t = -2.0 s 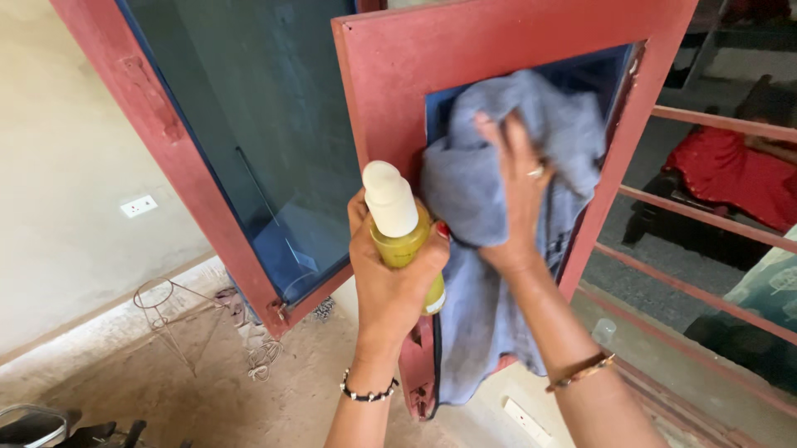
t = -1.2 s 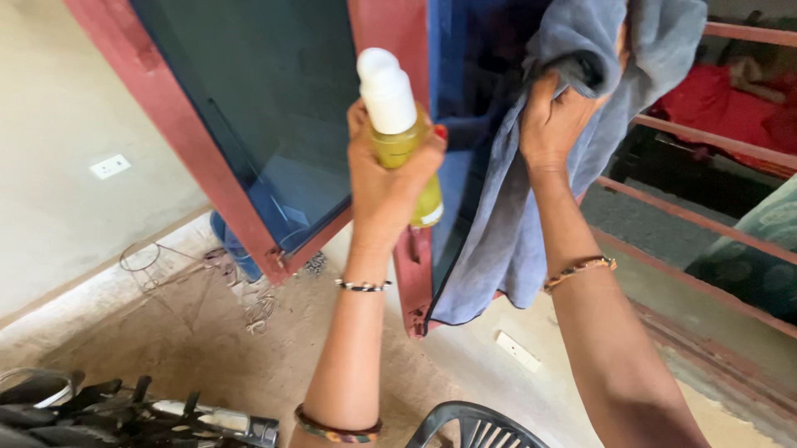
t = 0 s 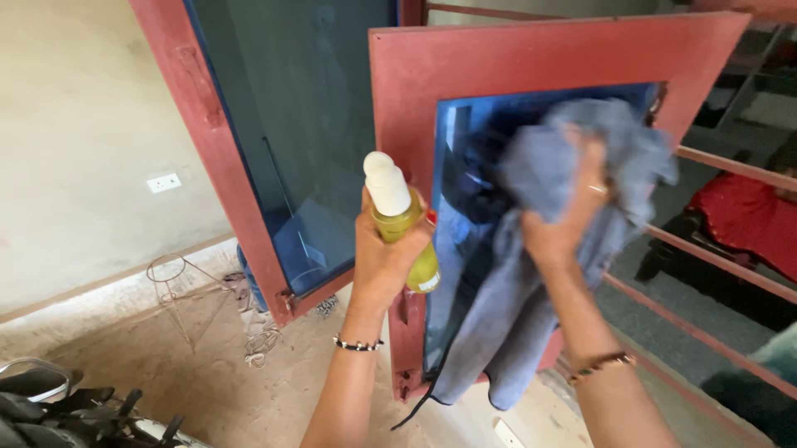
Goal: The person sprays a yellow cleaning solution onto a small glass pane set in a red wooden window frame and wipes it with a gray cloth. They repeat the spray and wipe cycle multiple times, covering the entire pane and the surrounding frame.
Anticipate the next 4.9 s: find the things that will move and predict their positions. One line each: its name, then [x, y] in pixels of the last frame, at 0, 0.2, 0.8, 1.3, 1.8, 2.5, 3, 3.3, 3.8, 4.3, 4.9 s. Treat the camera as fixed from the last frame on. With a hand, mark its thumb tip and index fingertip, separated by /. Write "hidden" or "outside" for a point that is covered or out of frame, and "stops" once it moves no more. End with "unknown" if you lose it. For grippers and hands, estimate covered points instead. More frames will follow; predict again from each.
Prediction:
yellow spray bottle with white cap: [398, 221] [405, 224] [403, 233] [400, 236] [404, 232] [402, 227] [409, 233] [402, 232] [401, 234] [400, 232] [407, 308]
gray cloth: [548, 224] [559, 218] [583, 161] [506, 184] [476, 231] [528, 364] [560, 226] [500, 233] [498, 338] [531, 282] [525, 298]
left hand: [429, 224]/[411, 199] [437, 226]/[419, 203] [437, 233]/[421, 216] [436, 232]/[422, 223] [438, 233]/[419, 210] [437, 227]/[417, 210] [444, 235]/[431, 222] [432, 234]/[421, 218] [433, 235]/[422, 221] [431, 239]/[423, 220] [428, 309]/[421, 290]
right hand: [539, 168]/[562, 133] [538, 168]/[565, 125] [626, 143]/[646, 119] [522, 133]/[548, 82] [467, 214]/[476, 172] [554, 332]/[549, 306] [582, 139]/[627, 122] [477, 204]/[493, 178] [488, 322]/[510, 293] [559, 210]/[582, 188] [530, 242]/[538, 228]

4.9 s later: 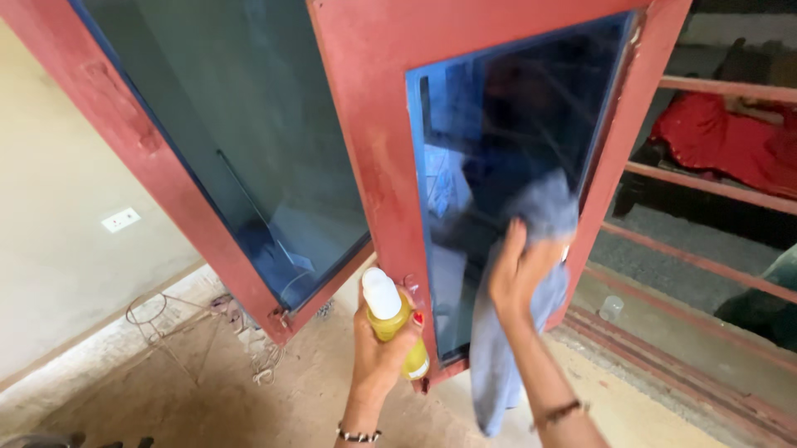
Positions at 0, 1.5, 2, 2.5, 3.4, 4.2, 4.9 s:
yellow spray bottle with white cap: [392, 324] [376, 329] [381, 333] [380, 330] [380, 335] stops
gray cloth: [521, 286] [471, 353] [475, 345] [537, 362] [496, 344] [532, 235] [490, 340]
left hand: [416, 320]/[405, 300] [401, 332]/[389, 311] [406, 333]/[398, 319] stops
right hand: [516, 223]/[521, 205] [434, 338]/[441, 316] [480, 315]/[486, 278] [450, 359]/[438, 342] [507, 310]/[535, 282] [531, 176]/[563, 137] [526, 252]/[546, 236]

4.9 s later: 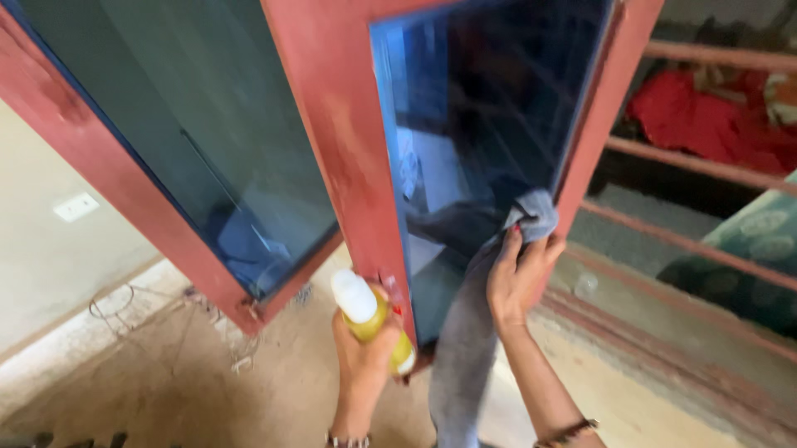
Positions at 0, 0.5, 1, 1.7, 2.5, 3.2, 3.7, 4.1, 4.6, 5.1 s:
gray cloth: [479, 317] [508, 218] [511, 168] [532, 180] [463, 274] [471, 225] [460, 315] [478, 344] [469, 198] [477, 337]
right hand: [516, 228]/[536, 211] [547, 127]/[578, 101] [527, 67]/[547, 16] [581, 67]/[600, 3] [437, 242]/[420, 212] [468, 179]/[422, 132] [438, 302]/[414, 272] [459, 352]/[430, 339] [482, 115]/[443, 34] [454, 344]/[428, 332]

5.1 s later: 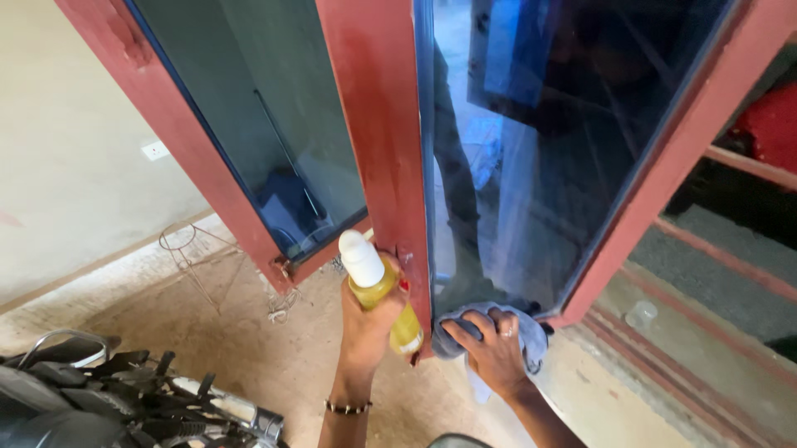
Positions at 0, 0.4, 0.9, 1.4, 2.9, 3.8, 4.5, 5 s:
yellow spray bottle with white cap: [379, 289] [378, 297] [379, 286] [377, 284] [340, 216] [345, 196] [356, 208] [354, 213]
gray cloth: [496, 339] [469, 252] [489, 307] [499, 343] [555, 232] [577, 233] [504, 319] [469, 275]
left hand: [402, 294]/[395, 274] [404, 302]/[394, 284] [401, 290]/[396, 268] [403, 286]/[397, 267] [368, 221]/[363, 196] [380, 192]/[369, 174] [393, 202]/[381, 179] [391, 208]/[377, 189]
right hand: [471, 340]/[446, 323] [479, 180]/[457, 115] [456, 281]/[438, 253] [473, 341]/[451, 320] [668, 94]/outside [642, 96]/[677, 12] [492, 286]/[459, 265] [451, 204]/[451, 152]

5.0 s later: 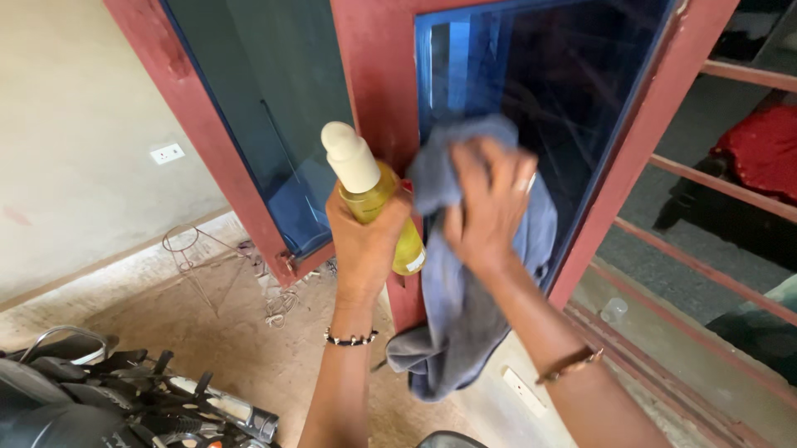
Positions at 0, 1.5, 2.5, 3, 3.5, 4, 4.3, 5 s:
yellow spray bottle with white cap: [371, 198] [513, 348] [573, 325] [598, 260] [563, 232] [620, 227] [546, 263] [569, 307]
gray cloth: [471, 255] [552, 232] [523, 273] [476, 339] [430, 290] [434, 301] [436, 328] [422, 364]
left hand: [404, 194]/[391, 178] [546, 366]/[550, 311] [602, 376]/[559, 312] [464, 276]/[457, 249] [424, 216]/[372, 163] [423, 234]/[366, 178] [427, 257]/[356, 202] [417, 307]/[364, 242]
right hand: [455, 194]/[455, 147] [565, 218]/[548, 201] [573, 343]/[650, 244] [553, 236]/[656, 181] [523, 200]/[589, 150] [600, 186]/[661, 154] [517, 240]/[561, 195] [549, 281]/[578, 252]

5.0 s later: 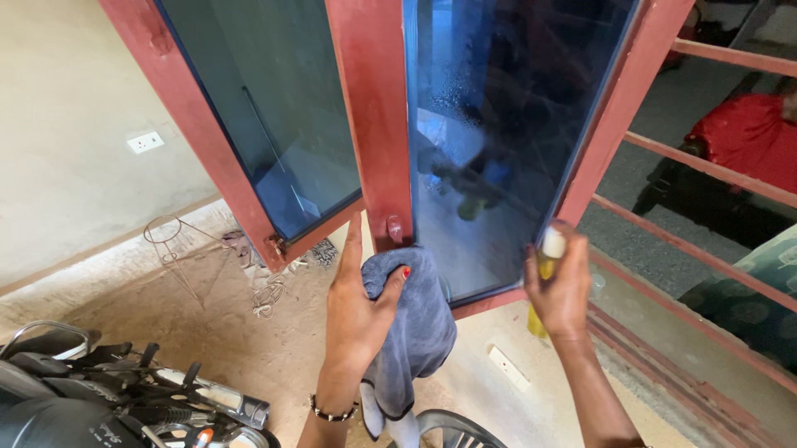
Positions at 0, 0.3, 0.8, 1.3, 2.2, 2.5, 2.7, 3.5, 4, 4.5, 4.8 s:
yellow spray bottle with white cap: [545, 274] [551, 253] [501, 286] [562, 235] [446, 208] [441, 200] [387, 182] [361, 167] [362, 172] [358, 177] [358, 180]
gray cloth: [408, 324] [413, 326] [412, 328] [420, 328] [456, 356] [480, 337] [529, 315] [486, 191] [496, 154] [478, 158] [476, 161]
left hand: [404, 271]/[353, 209] [408, 272]/[358, 210] [403, 274]/[353, 213] [410, 273]/[362, 212] [485, 247]/[469, 218] [475, 230]/[457, 204] [431, 209]/[412, 183] [403, 174]/[377, 150] [404, 179]/[375, 150] [402, 183]/[376, 158] [400, 187]/[374, 159]
right hand: [528, 250]/[555, 222] [534, 224]/[566, 194] [484, 283]/[486, 255] [545, 208]/[573, 181] [538, 230]/[515, 190] [508, 288]/[496, 283] [570, 243]/[555, 234] [417, 162]/[441, 114] [435, 106]/[444, 54] [444, 84]/[457, 29] [456, 70]/[462, 31]

